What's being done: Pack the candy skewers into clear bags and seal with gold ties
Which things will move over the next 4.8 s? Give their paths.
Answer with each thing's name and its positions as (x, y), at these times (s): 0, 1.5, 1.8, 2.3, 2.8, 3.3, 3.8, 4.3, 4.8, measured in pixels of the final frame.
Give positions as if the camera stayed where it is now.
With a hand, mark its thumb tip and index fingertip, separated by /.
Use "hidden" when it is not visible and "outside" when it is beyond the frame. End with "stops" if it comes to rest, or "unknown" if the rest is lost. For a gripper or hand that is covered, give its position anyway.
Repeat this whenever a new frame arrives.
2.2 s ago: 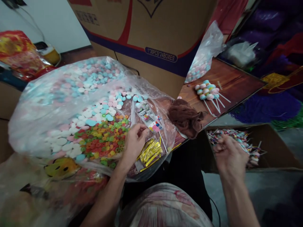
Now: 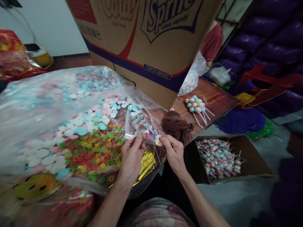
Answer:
pink and white candy skewer: hidden hidden hidden (186, 115) (177, 132) (171, 142) (171, 139) (167, 147) (168, 143)
bunch of pastel candy skewers: (196, 106) (188, 106) (186, 109) stops
left hand: (142, 134)/(140, 138) (143, 125)/(138, 128) (144, 123)/(139, 127) (139, 124)/(137, 126) (134, 125)/(135, 127) (135, 126)/(136, 128) (135, 127)/(134, 129) (136, 128)/(135, 129) (138, 128)/(137, 129)
right hand: (161, 137)/(166, 148) (192, 117)/(194, 111) (192, 118)/(194, 115) (197, 118)/(195, 118) (192, 142)/(191, 142) (190, 151)/(188, 149) (188, 150)/(186, 151) (183, 153)/(182, 157) (183, 150)/(182, 153)

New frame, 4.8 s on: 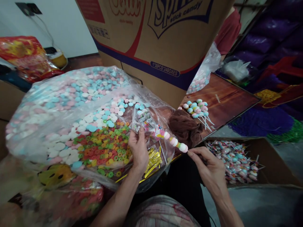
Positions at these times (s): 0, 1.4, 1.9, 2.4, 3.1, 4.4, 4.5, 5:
pink and white candy skewer: (175, 143) (174, 142) (172, 142) (172, 142) (170, 142) (171, 143) (170, 143) (162, 138)
right hand: (191, 152)/(189, 154) (191, 152)/(189, 153) (187, 153)/(185, 154) (186, 152)/(184, 155) (185, 153)/(185, 155) (185, 152)/(185, 155) (184, 153)/(184, 155) (175, 152)/(171, 152)

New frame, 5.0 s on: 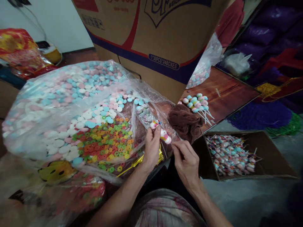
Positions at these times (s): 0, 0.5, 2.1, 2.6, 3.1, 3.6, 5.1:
pink and white candy skewer: (162, 133) (159, 129) (158, 124) (156, 123) (154, 123) (149, 124) (126, 121)
small clear printed bag: (154, 125) (155, 122) (157, 122) (156, 122) (153, 122) (148, 122) (126, 121)
right hand: (175, 146)/(171, 146) (170, 151)/(168, 156) (167, 149)/(167, 157) (165, 148)/(165, 156) (162, 145)/(163, 154) (157, 142)/(156, 157) (133, 165)/(130, 168)

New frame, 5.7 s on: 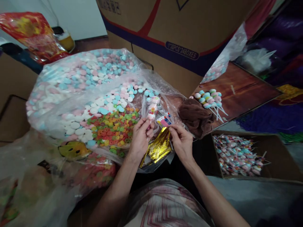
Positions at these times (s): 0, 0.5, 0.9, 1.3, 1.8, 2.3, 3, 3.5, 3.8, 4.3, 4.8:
pink and white candy skewer: (153, 109) (155, 109) (161, 111) (173, 114) (175, 113) (178, 115) (183, 119) (175, 115) (175, 114) (178, 114) (172, 144)
small clear printed bag: (153, 108) (155, 108) (161, 110) (174, 112) (175, 112) (178, 114) (184, 119) (175, 115) (175, 114) (178, 113) (171, 146)
gold twist tie: (166, 131) (170, 129) (169, 133) (166, 131) (165, 126) (172, 129) (174, 133) (172, 129) (171, 127) (175, 127) (181, 127)
left hand: (153, 119)/(150, 121) (156, 120)/(152, 122) (160, 122)/(154, 123) (171, 129)/(165, 127) (170, 126)/(167, 129) (172, 124)/(168, 130) (174, 127)/(171, 132) (173, 128)/(171, 130) (173, 128)/(170, 128) (176, 126)/(174, 129) unknown
right hand: (171, 128)/(167, 127) (169, 130)/(170, 122) (176, 127)/(178, 127) (173, 126)/(176, 127) (173, 127)/(176, 128) (174, 129)/(174, 133) (176, 132)/(177, 137) (177, 132)/(176, 135) (176, 133)/(169, 128) (179, 130)/(175, 131) (185, 128)/(184, 133)

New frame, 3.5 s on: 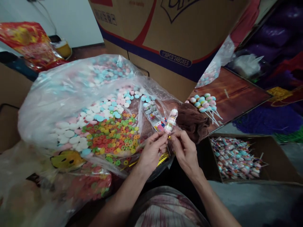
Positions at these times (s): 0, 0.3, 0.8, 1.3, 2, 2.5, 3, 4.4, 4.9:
pink and white candy skewer: (171, 122) (171, 121) (175, 121) (169, 152) (169, 127) (163, 122) (164, 124) (257, 145) (257, 145)
small clear printed bag: (171, 121) (171, 120) (175, 120) (168, 154) (168, 126) (162, 120) (163, 121) (256, 144) (256, 144)
gold twist tie: (169, 135) (167, 133) (171, 134) (178, 133) (177, 140) (172, 137) (181, 139) hidden hidden
right hand: (174, 138)/(173, 141) (174, 139)/(166, 134) (175, 136)/(172, 137) (182, 134)/(181, 139) (181, 137)/(178, 142) (176, 141)/(173, 138) (185, 145)/(181, 149) (177, 137)/(175, 134) (166, 131)/(162, 133)

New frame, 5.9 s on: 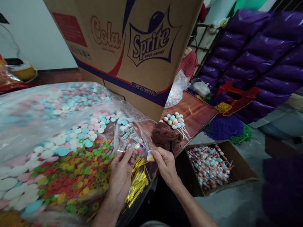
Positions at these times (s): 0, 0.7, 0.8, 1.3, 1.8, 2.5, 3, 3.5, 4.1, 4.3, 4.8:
small clear printed bag: (137, 151) (138, 146) (137, 145) (131, 148) (129, 148) (131, 151) (132, 150) (129, 149) (130, 147) (130, 143) (126, 146)
blue and pink candy skewer: hidden hidden (174, 126) (167, 138) (158, 154) (151, 156) (147, 157) (138, 155) (131, 149) (131, 146) (127, 148)
left hand: (135, 148)/(130, 150) (132, 141)/(130, 146) (130, 141)/(129, 144) (122, 142)/(123, 145) (120, 144)/(121, 146) (124, 146)/(125, 145) (126, 145)/(130, 146) (133, 145)/(137, 147) (139, 150)/(141, 153) (140, 152)/(145, 155) (136, 160)/(139, 156)
right hand: (153, 150)/(158, 162) (178, 123)/(179, 123) (180, 123)/(182, 123) (180, 148)/(178, 147) (177, 163)/(173, 162) (167, 164)/(163, 164) (163, 164)/(160, 166) (153, 167)/(149, 168) (145, 170)/(145, 179) (146, 173)/(148, 184) (138, 163)/(139, 172)

